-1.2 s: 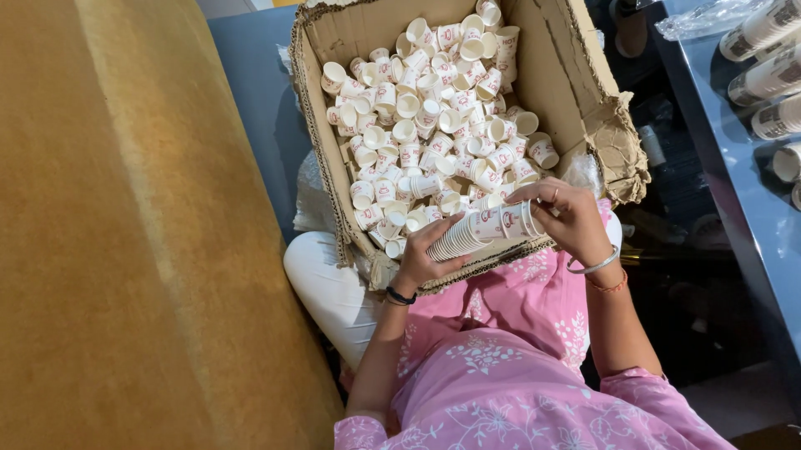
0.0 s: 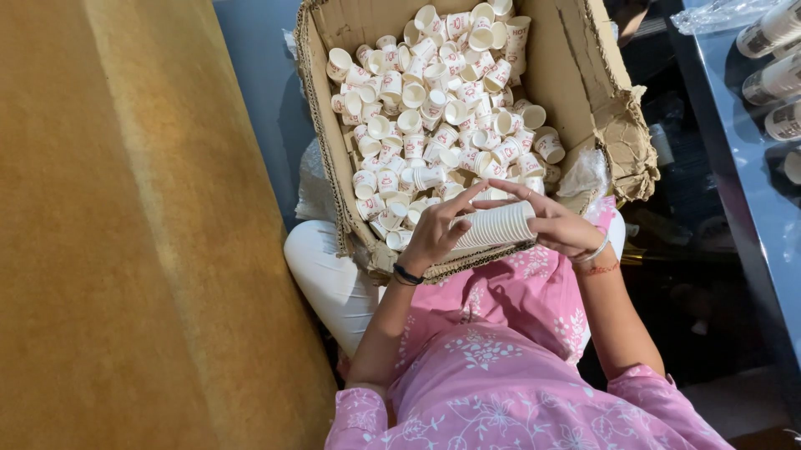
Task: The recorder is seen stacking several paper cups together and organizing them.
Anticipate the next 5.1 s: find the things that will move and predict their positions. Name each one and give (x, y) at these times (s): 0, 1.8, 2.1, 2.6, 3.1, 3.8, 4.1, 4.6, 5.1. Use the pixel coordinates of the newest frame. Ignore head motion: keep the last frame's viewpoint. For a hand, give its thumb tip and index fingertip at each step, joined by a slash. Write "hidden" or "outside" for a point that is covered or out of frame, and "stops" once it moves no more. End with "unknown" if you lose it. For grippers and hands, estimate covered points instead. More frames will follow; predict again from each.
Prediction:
tall stack of white paper cups: (491, 228) (446, 238) (445, 232) (448, 233) (454, 224) (440, 253) (498, 266) (470, 253) (643, 251)
bunch of clear plastic sleeves: hidden outside outside outside outside (441, 124) stops
left hand: (469, 228)/(481, 183) (427, 214)/(452, 210) (428, 207)/(456, 209) (430, 209)/(458, 210) (436, 200)/(466, 202) (414, 234)/(440, 226) (476, 247)/(469, 224) (441, 235)/(456, 219) (538, 201)/(522, 190)
right hand: (519, 225)/(489, 181) outside outside unknown

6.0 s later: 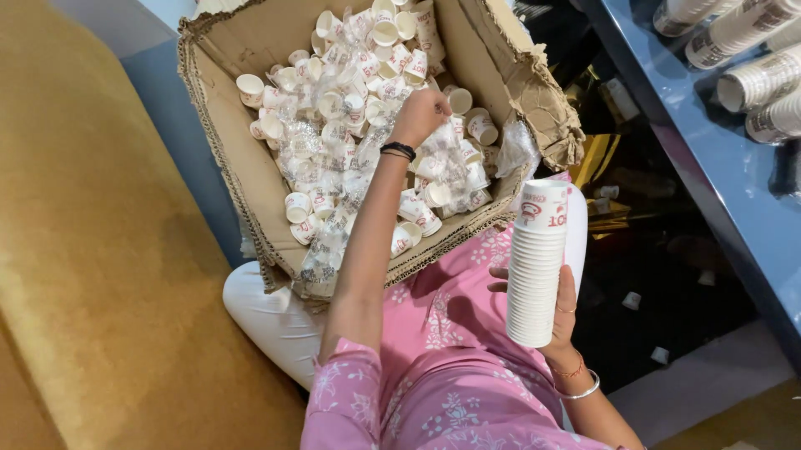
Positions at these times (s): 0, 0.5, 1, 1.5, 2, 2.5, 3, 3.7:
tall stack of white paper cups: (537, 262) (504, 258) (476, 267) (471, 266) (461, 265) (437, 226) (418, 228) (403, 213)
clear printed plastic sleeve: (451, 156) (465, 142) (475, 163) (456, 158) (426, 189) (414, 206) (406, 219) (398, 209)
left hand: (445, 118)/(448, 109) (461, 145)/(461, 133) (457, 185)/(462, 178) (445, 232)/(446, 215) (426, 248)/(426, 231) (436, 264)/(434, 261) (461, 288)/(454, 286) (401, 238)/(398, 237)
right hand: (539, 306)/(547, 253) (491, 315)/(527, 258) (469, 309)/(495, 257) (469, 301)/(488, 246) (470, 299)/(467, 236) (466, 255)/(476, 235) (452, 246)/(466, 229) (414, 265)/(412, 244)

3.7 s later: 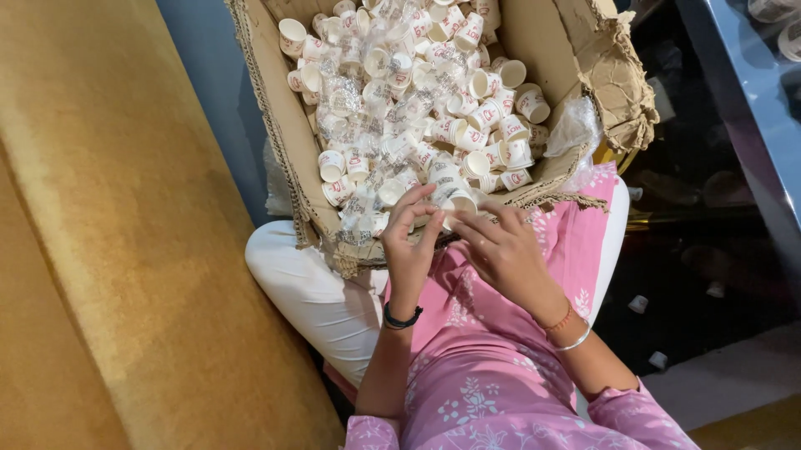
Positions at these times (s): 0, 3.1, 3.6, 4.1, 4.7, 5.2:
few nested paper cups: hidden (456, 163) (449, 161) (466, 179) (470, 185) (475, 172)
left hand: (442, 213)/(438, 212) (489, 236)/(478, 214) (488, 227)/(474, 211) (455, 205)/(441, 169) (457, 215)/(440, 184) (460, 211)/(441, 176)
right hand: (456, 241)/(457, 219) (721, 98)/(723, 83) (480, 154)/(470, 155) (479, 172)/(471, 164) (478, 176)/(472, 173) (484, 163)/(477, 156)

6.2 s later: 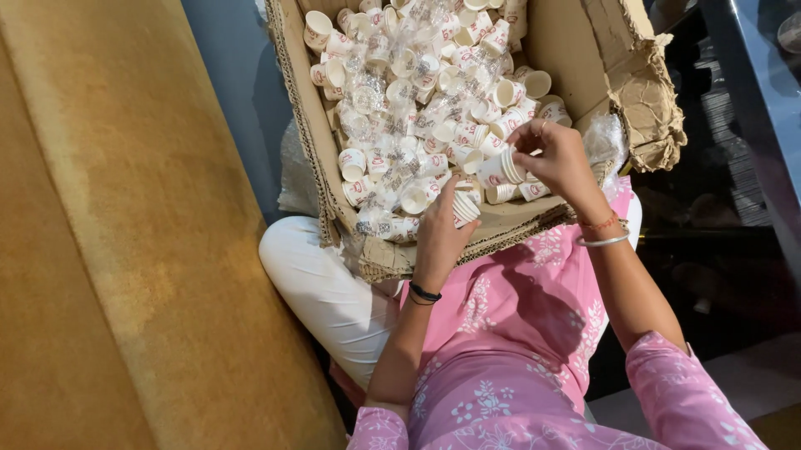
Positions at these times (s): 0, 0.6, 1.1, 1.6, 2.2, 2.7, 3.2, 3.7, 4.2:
few nested paper cups: (503, 193) (503, 193) (503, 193) (502, 189) (491, 173) (506, 192) (515, 189) stops
left hand: (479, 222)/(456, 176) (485, 216)/(467, 178) (484, 213)/(464, 168) (479, 209)/(456, 174) (467, 217)/(463, 178) (477, 228)/(476, 175) stops
right hand: (514, 152)/(515, 140) (522, 161)/(516, 156) (513, 152)/(513, 148) (494, 193)/(492, 188) (509, 162)/(502, 155) (515, 185)/(501, 178) (520, 176)/(512, 169) stops

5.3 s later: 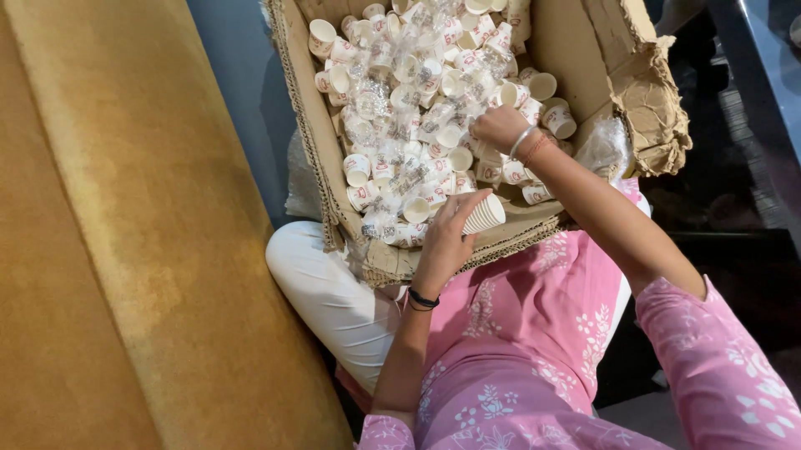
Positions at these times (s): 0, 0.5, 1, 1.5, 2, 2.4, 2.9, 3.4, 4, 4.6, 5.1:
stack of red-printed paper cups: (479, 216) (466, 209) (473, 211) (475, 209) (465, 202) (462, 199) (470, 202) (464, 207) (469, 204) (468, 205) (459, 196)
few nested paper cups: (487, 148) (506, 170) (518, 199) (528, 190) hidden hidden hidden hidden hidden hidden hidden
white paper cup: hidden hidden hidden hidden hidden hidden (512, 164) (481, 188) hidden hidden hidden
white paper cup: hidden hidden hidden hidden hidden hidden hidden hidden (489, 129) (488, 184) hidden
left hand: (477, 234)/(487, 189) (459, 229)/(467, 185) (465, 230)/(473, 189) (468, 229)/(472, 186) (471, 225)/(456, 176) (472, 222)/(447, 176) (478, 227)/(458, 182) (474, 229)/(456, 186) (477, 227)/(459, 186) (477, 227)/(459, 184) (479, 219)/(446, 186)
right hand: (483, 128)/(481, 126) (524, 154)/(528, 149) (536, 191)/(530, 180) (540, 178)/(534, 167) (513, 148)/(517, 129) (511, 164)/(513, 163) (515, 161)/(500, 158) (502, 196)/(464, 160) (501, 137)/(499, 132) (506, 209)/(508, 192) (533, 158)/(533, 145)

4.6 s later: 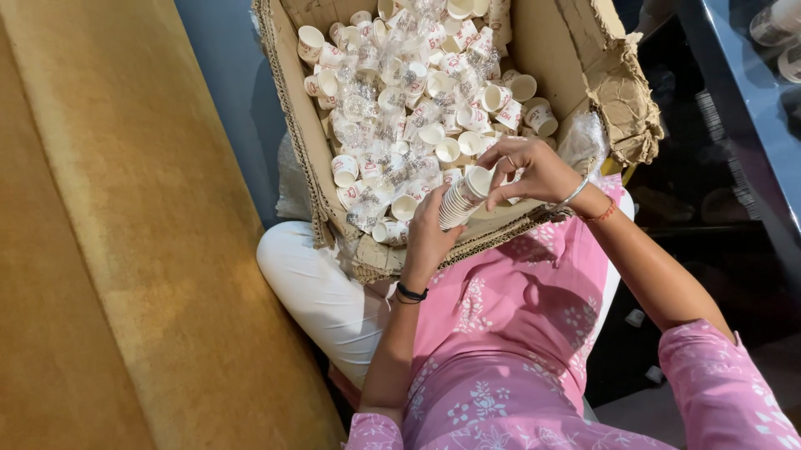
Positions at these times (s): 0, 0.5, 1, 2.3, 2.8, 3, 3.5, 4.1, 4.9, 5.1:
stack of red-printed paper cups: (457, 205) (448, 196) (454, 196) (465, 198) (463, 195) (464, 196) (466, 202) (473, 207) stops
white paper cup: hidden (510, 149) (479, 162) hidden hidden hidden hidden hidden hidden hidden
few nested paper cups: hidden hidden hidden hidden hidden hidden (507, 148) (537, 185) (516, 187) (505, 197)
right hand: (493, 207)/(494, 191) (520, 159)/(520, 146) (486, 175)/(473, 146) (485, 162)/(481, 156) (520, 165)/(522, 161) (517, 163)/(521, 159) (519, 144)/(520, 130) (558, 169)/(552, 161) (527, 172)/(516, 158) (509, 185)/(496, 169)

